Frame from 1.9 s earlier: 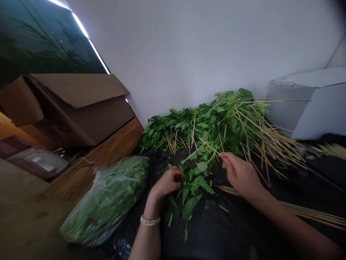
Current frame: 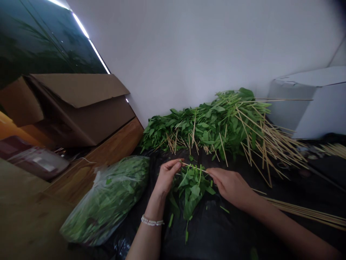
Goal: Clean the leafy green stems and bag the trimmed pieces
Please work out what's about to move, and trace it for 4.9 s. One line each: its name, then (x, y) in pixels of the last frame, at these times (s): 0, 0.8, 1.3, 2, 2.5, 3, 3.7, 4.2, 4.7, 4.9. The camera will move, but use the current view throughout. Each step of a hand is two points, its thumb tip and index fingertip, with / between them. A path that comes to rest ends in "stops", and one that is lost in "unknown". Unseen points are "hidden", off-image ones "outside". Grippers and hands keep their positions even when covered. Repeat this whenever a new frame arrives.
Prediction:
bamboo skewer with leafy greens: (195, 168) (195, 169) (196, 171) (213, 145) (219, 141) (216, 144) (195, 168) stops
leafy green stem: (181, 173) (182, 175) (187, 179) hidden hidden hidden hidden hidden hidden hidden
broad-leaved green stem: hidden hidden hidden hidden (183, 179) (182, 172) (183, 174) stops
left hand: (182, 163)/(183, 160) (183, 165)/(183, 163) (188, 168)/(187, 168) (181, 161)/(185, 161) (180, 166)/(178, 169) (177, 160)/(175, 161) (181, 163)/(181, 161) stops
right hand: (216, 178)/(204, 175) (217, 180)/(203, 175) (214, 180)/(203, 177) (229, 160)/(221, 157) (232, 154)/(226, 152) (229, 157)/(223, 155) (213, 175)/(205, 176) stops

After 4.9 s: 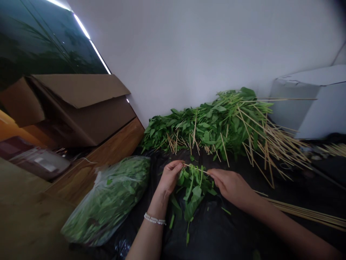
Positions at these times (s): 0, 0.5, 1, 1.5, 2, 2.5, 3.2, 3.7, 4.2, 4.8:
bamboo skewer with leafy greens: (196, 168) (196, 168) (196, 168) (197, 169) (197, 169) (197, 170) (190, 162) (201, 131) (201, 129) (206, 123)
left hand: (184, 164)/(184, 163) (184, 164)/(183, 162) (184, 164)/(184, 163) (185, 165)/(186, 165) (185, 164)/(187, 163) (188, 166)/(188, 165) (186, 166)/(183, 161) (179, 156)/(183, 157) (218, 150)/(218, 151) (209, 129)/(208, 129)
right hand: (214, 176)/(205, 176) (214, 177)/(205, 176) (216, 178)/(205, 176) (217, 178)/(206, 176) (214, 178)/(205, 178) (213, 179)/(205, 180) (214, 173)/(208, 174) (221, 163)/(217, 164) (219, 164)/(213, 162) (218, 164)/(211, 159)

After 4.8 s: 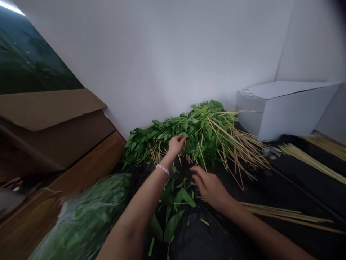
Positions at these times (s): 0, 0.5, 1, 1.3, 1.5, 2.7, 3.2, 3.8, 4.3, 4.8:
small green sprig: hidden hidden hidden hidden hidden hidden hidden hidden (181, 186) (161, 174)
left hand: (188, 140)/(187, 140) (165, 172)/(165, 170) (165, 173)/(166, 171) (165, 175)/(167, 173) (167, 175)/(168, 174) (165, 190)/(167, 184) (179, 226)/(176, 222) (164, 179)/(165, 175) (189, 193)/(193, 188) (164, 175)/(161, 169)
right hand: (196, 176)/(190, 172) (216, 190)/(217, 191) (226, 199)/(223, 202) (220, 188)/(220, 192) (221, 195)/(221, 196) (203, 184)/(205, 189) (201, 184)/(203, 188) (202, 183)/(204, 187) (203, 182)/(204, 186) (198, 181)/(198, 181)

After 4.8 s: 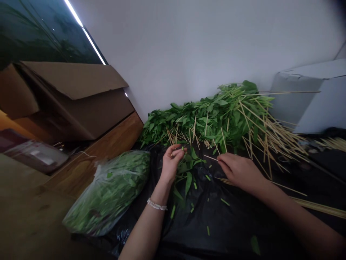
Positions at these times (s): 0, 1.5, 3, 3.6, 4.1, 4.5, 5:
thin bamboo skewer: (232, 165) (227, 172) (235, 161) (234, 163) (222, 171) stops
small green sprig: (182, 152) (204, 171) (217, 162) (215, 164) (209, 174) stops
green sprig with long leaf: hidden hidden hidden (180, 167) (183, 163) (185, 164) (194, 163)
left hand: (185, 152)/(182, 147) (199, 162)/(197, 159) (178, 155)/(179, 153) (182, 163)/(183, 162) (184, 154)/(182, 155) (186, 155)/(183, 157) (189, 159)/(188, 156)
right hand: (220, 162)/(219, 163) (215, 168)/(208, 166) (224, 157)/(219, 154) (223, 159)/(217, 156) (215, 169)/(207, 167) stops

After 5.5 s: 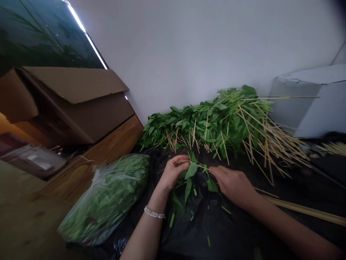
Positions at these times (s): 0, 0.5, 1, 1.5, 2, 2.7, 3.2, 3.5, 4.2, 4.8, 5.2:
thin bamboo skewer: (223, 176) (226, 172) (234, 166) (233, 168) (225, 173) (222, 176) stops
small green sprig: (210, 181) (212, 178) (218, 174) (216, 175) (213, 180) (211, 183) (211, 183) (211, 183) (211, 185) (211, 188) (210, 188)
green sprig with long leaf: (192, 170) (202, 169) (210, 159) (209, 160) (205, 166) (203, 168) (202, 169) stops
left hand: (190, 165)/(189, 158) (186, 161)/(185, 156) (188, 167)/(188, 165) (180, 162)/(183, 161) (184, 159)/(183, 157) (188, 161)/(187, 161) (189, 162)/(188, 162) (190, 163)/(188, 162) (192, 164)/(190, 164) stops
right hand: (217, 174)/(209, 172) (220, 171)/(211, 166) (225, 163)/(218, 160) (223, 165)/(216, 162) (220, 171)/(211, 169) (219, 175)/(208, 172) (218, 175)/(207, 172) (218, 175)/(208, 172) (217, 176)/(207, 174) stops

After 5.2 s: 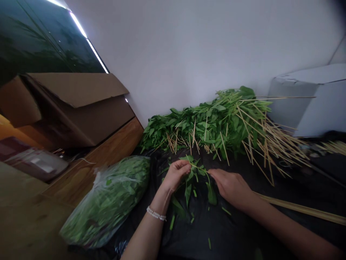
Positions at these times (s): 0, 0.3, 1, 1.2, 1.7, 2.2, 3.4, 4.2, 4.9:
thin bamboo skewer: (223, 178) (222, 179) (225, 175) (224, 175) (232, 171) (225, 173) (223, 176) (222, 177) (221, 179)
small green sprig: (211, 189) (210, 190) (216, 187) (215, 188) (220, 178) (215, 184) (213, 186) (212, 186) (212, 188)
green sprig with long leaf: (201, 172) (198, 179) (198, 181) (197, 183) (206, 163) (200, 177) (199, 178) (197, 179) (196, 182)
left hand: (193, 166)/(190, 166) (200, 172)/(197, 171) (211, 187)/(204, 174) (211, 185)/(203, 172) (198, 167)/(198, 165) (192, 162)/(188, 163) (192, 162)/(195, 169) (193, 165)/(190, 164) (200, 171)/(197, 169)
right hand: (217, 178)/(206, 175) (215, 179)/(207, 179) (216, 170)/(211, 171) (215, 172)/(210, 173) (223, 163)/(218, 163) (217, 170)/(211, 171) (217, 173)/(209, 174) (214, 173)/(208, 175) (214, 175)/(207, 177)

